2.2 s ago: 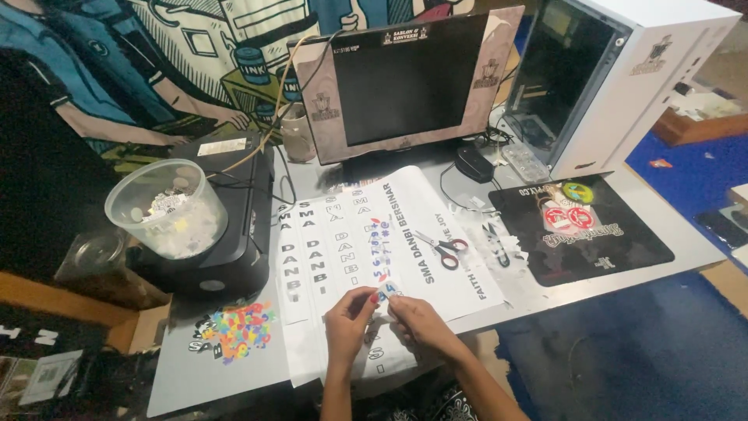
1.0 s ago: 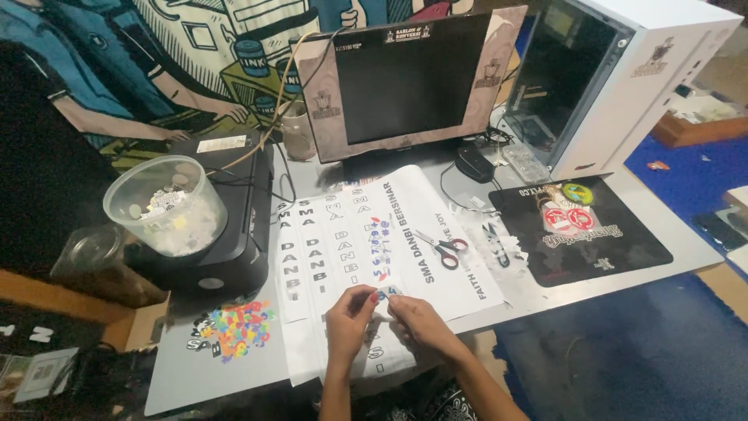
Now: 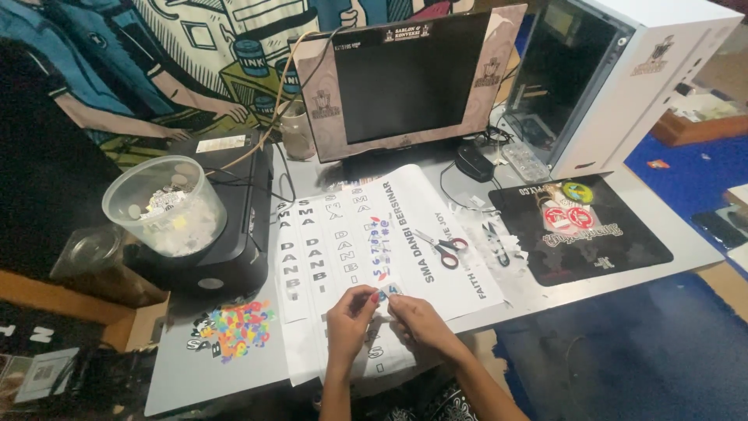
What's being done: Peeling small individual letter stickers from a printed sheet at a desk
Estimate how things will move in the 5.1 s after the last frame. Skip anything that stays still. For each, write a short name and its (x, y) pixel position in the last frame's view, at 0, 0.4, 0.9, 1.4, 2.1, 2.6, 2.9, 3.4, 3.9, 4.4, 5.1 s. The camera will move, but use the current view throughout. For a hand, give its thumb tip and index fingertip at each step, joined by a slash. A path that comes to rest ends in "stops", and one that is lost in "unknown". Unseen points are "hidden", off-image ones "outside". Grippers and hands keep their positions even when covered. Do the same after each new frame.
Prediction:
small sticker sheet piece with blue numbers: (387, 292) (387, 292) (388, 291) (385, 294) (384, 293) (384, 295) (383, 294) (373, 291) (370, 289) (368, 290) (374, 294)
left hand: (377, 298)/(377, 292) (376, 298)/(378, 291) (381, 299)/(376, 283) (379, 300)/(378, 289) (377, 298)/(376, 289) (379, 300)/(379, 290) (376, 300)/(378, 287) (369, 292)/(367, 284) (363, 292)/(362, 279) (362, 293)/(361, 284) (368, 294)/(368, 287)
right hand: (388, 298)/(401, 320) (388, 299)/(400, 323) (389, 298)/(399, 320) (390, 297)/(399, 321) (390, 298)/(399, 321) (389, 297)/(397, 320) (389, 297)/(397, 320) (389, 298)/(385, 324) (386, 310)/(375, 297) (383, 307)/(375, 304) (390, 299)/(383, 306)

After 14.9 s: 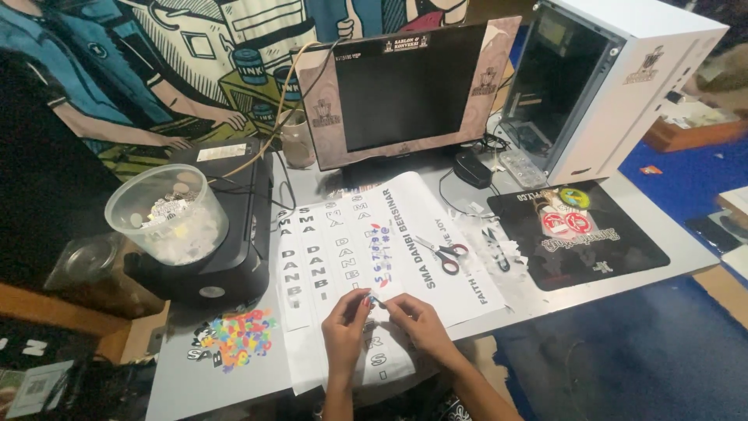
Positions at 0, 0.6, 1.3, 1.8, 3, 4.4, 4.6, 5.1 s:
left hand: (369, 302)/(371, 291) (365, 302)/(371, 292) (366, 300)/(364, 294) (366, 300)/(364, 295) (361, 297)/(356, 292) (363, 300)/(347, 288) stops

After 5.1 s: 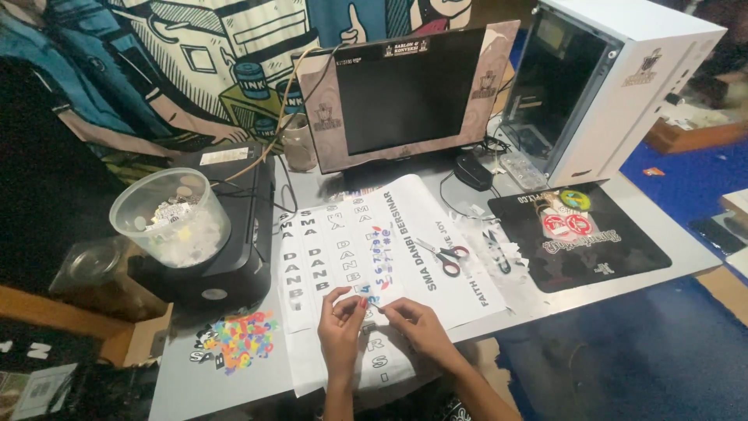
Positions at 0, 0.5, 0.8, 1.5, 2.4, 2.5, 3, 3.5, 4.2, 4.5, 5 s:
small sticker sheet piece with blue numbers: (368, 294) (371, 295) (371, 295) (370, 295) (368, 294) (366, 293) (382, 302) (379, 303) stops
black thread snips: (379, 309) (379, 309) (380, 309) (381, 309) (379, 309) (381, 308) (400, 306) (399, 305) (404, 300) (405, 297) (413, 293)
left hand: (365, 301)/(352, 291) (367, 303)/(354, 290) (368, 303)/(355, 291) (369, 304)/(357, 295) (367, 303)/(354, 293) (363, 301)/(351, 293) (378, 307)/(363, 290) (374, 305)/(348, 288) (379, 306)/(363, 288) (382, 304)/(372, 287) (375, 305)/(376, 296)
right hand: (385, 310)/(380, 316) (385, 311)/(380, 315) (385, 311)/(380, 316) (385, 311)/(381, 317) (385, 311)/(380, 315) (388, 309)/(383, 313) (383, 314)/(387, 319) (385, 316)/(386, 321) (387, 309)/(389, 317) (389, 307)/(392, 317) (394, 301)/(390, 297)

